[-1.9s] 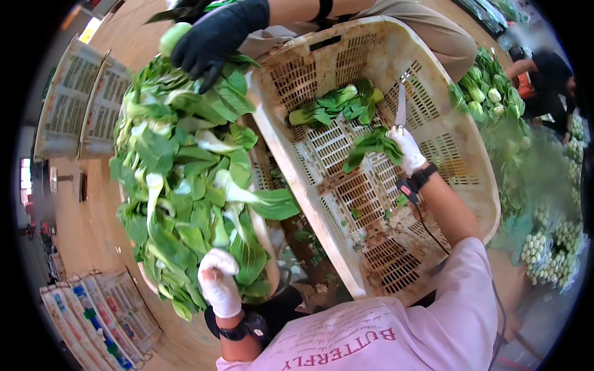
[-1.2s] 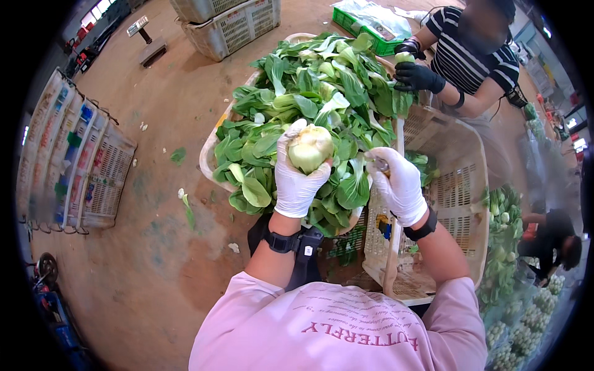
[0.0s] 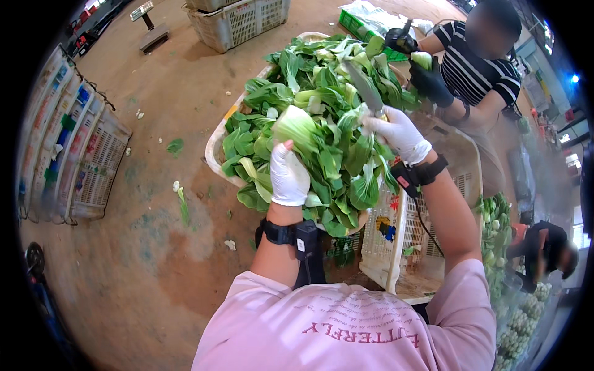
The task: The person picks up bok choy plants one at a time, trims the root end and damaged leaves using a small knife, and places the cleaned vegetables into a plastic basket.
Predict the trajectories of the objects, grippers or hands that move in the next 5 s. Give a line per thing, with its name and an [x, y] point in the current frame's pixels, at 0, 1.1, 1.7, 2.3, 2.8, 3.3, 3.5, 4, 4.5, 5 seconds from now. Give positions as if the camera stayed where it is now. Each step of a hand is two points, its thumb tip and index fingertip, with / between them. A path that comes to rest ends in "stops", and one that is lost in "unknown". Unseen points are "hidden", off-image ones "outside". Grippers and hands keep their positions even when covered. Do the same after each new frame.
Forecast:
small knife: [368, 95] [365, 127] [362, 110] [343, 146] [378, 107] [364, 115] [376, 109] [389, 140] [437, 155] [485, 219]
large bok choy: [304, 137] [340, 137] [353, 168] [344, 173] [351, 172] [359, 186] [363, 179] [363, 171] [404, 187] [451, 230]
left hand: [288, 141]/[294, 118] [350, 158]/[317, 115] [354, 160]/[344, 135] [350, 156]/[342, 135] [333, 143]/[335, 131] [337, 143]/[347, 139] [351, 161]/[345, 143] [379, 195]/[388, 177] [370, 170]/[368, 177] [400, 210]/[400, 209]
right hand: [365, 122]/[364, 122] [346, 147]/[350, 109] [366, 149]/[365, 127] [365, 147]/[369, 144] [381, 131]/[379, 122] [366, 154]/[358, 129] [374, 145]/[366, 121] [377, 155]/[375, 147] [427, 170]/[417, 160] [472, 226]/[466, 215]

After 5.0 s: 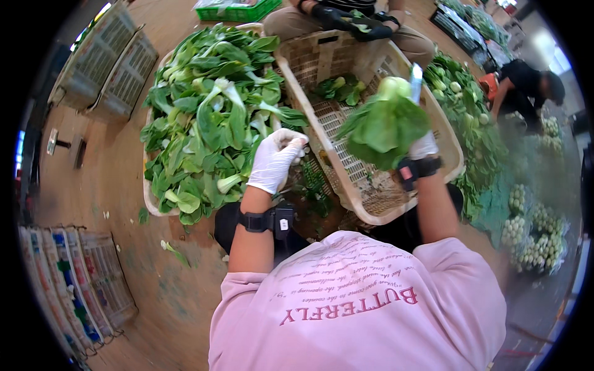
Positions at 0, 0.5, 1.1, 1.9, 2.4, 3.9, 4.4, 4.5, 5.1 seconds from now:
small knife: [416, 86] [464, 118] [445, 123] hidden hidden [385, 87] [231, 82] [211, 115] [175, 135]
leafy bok choy: [353, 93] [353, 93] [353, 93] [353, 93] [353, 93] [360, 110] [234, 139] [218, 146] [216, 165]
left hand: [301, 140]/[304, 139] [432, 220]/[434, 218] [461, 274]/[470, 266] [335, 147]/[330, 134] [336, 148]/[333, 138] [374, 145]/[383, 110] [234, 137]/[192, 126] [215, 142]/[176, 131] [207, 162]/[185, 152]
right hand: [405, 101]/[394, 95] [456, 115]/[455, 109] [438, 125]/[432, 116] [381, 100]/[381, 99] [381, 102]/[382, 101] [392, 111]/[388, 124] [263, 116]/[258, 99] [244, 129]/[237, 108] [198, 154]/[197, 133]

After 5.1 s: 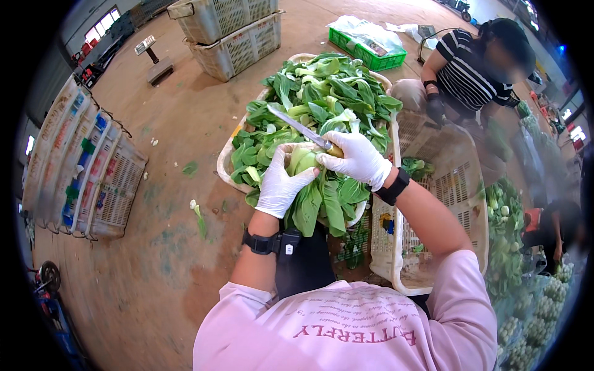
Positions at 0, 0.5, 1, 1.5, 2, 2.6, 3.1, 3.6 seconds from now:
small knife: [308, 133] [317, 90] [286, 160] [322, 123] [385, 124] [374, 143] [367, 159] [385, 162]
leafy bok choy: [310, 176] [288, 164] [293, 158] [321, 164] [371, 181] [362, 191] [367, 212] [362, 203]
left hand: [317, 171]/[299, 150] [284, 163]/[276, 136] [308, 163]/[294, 145] [319, 157]/[310, 138] [327, 153]/[315, 124] [334, 181]/[336, 154] [357, 181]/[362, 170] [364, 202]/[355, 173]
right hand: [321, 161]/[324, 144] [332, 102]/[330, 86] [314, 158]/[316, 152] [325, 148]/[319, 134] [396, 147]/[360, 140] [370, 174]/[360, 154] [378, 184]/[358, 174] [380, 181]/[367, 171]

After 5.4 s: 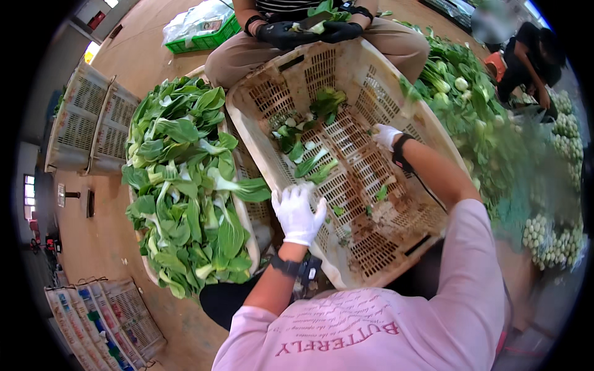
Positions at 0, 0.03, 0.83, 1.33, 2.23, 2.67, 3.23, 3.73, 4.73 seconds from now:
small knife: hidden hidden [355, 93] [359, 116] [324, 139] [235, 270] [147, 224] [160, 257] [164, 258]
bok choy: [327, 103] [327, 103] [327, 103] [348, 136] [322, 182] [245, 233] [200, 266] [216, 292] [221, 295]
left hand: [321, 201]/[312, 186] [321, 203]/[312, 189] [323, 209]/[315, 195] [324, 209]/[316, 199] [332, 205]/[304, 180] [256, 262]/[222, 248] [189, 287]/[165, 269] [194, 315]/[191, 278] [170, 309]/[182, 281]
right hand: [372, 136]/[373, 132] [368, 131]/[369, 125] [368, 98]/[369, 95] [355, 127]/[365, 123] [336, 175]/[337, 171] [265, 276]/[247, 260] [173, 252]/[175, 233] [179, 278]/[179, 272] [165, 277]/[161, 261]

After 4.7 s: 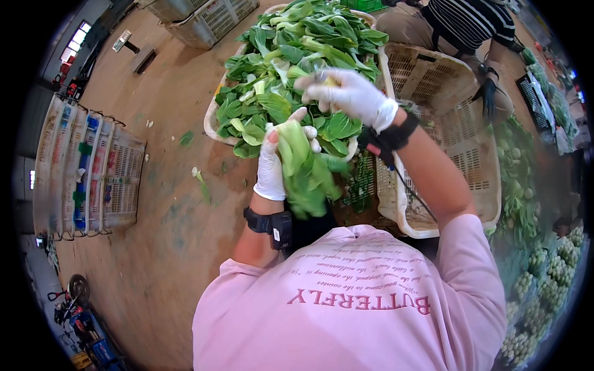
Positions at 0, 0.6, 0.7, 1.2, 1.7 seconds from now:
small knife: [323, 79] [291, 106] [292, 91] [290, 112] [317, 101]
bok choy: [302, 162] [313, 166] [307, 169] [317, 160] [354, 147]
left hand: [273, 126]/[306, 113] [304, 127]/[312, 125] [294, 129]/[315, 130] [301, 130]/[304, 118] [303, 151]/[320, 136]
right hand: [311, 92]/[304, 84] [316, 128]/[314, 118] [316, 113]/[315, 105] [311, 142]/[303, 117] [344, 127]/[332, 117]

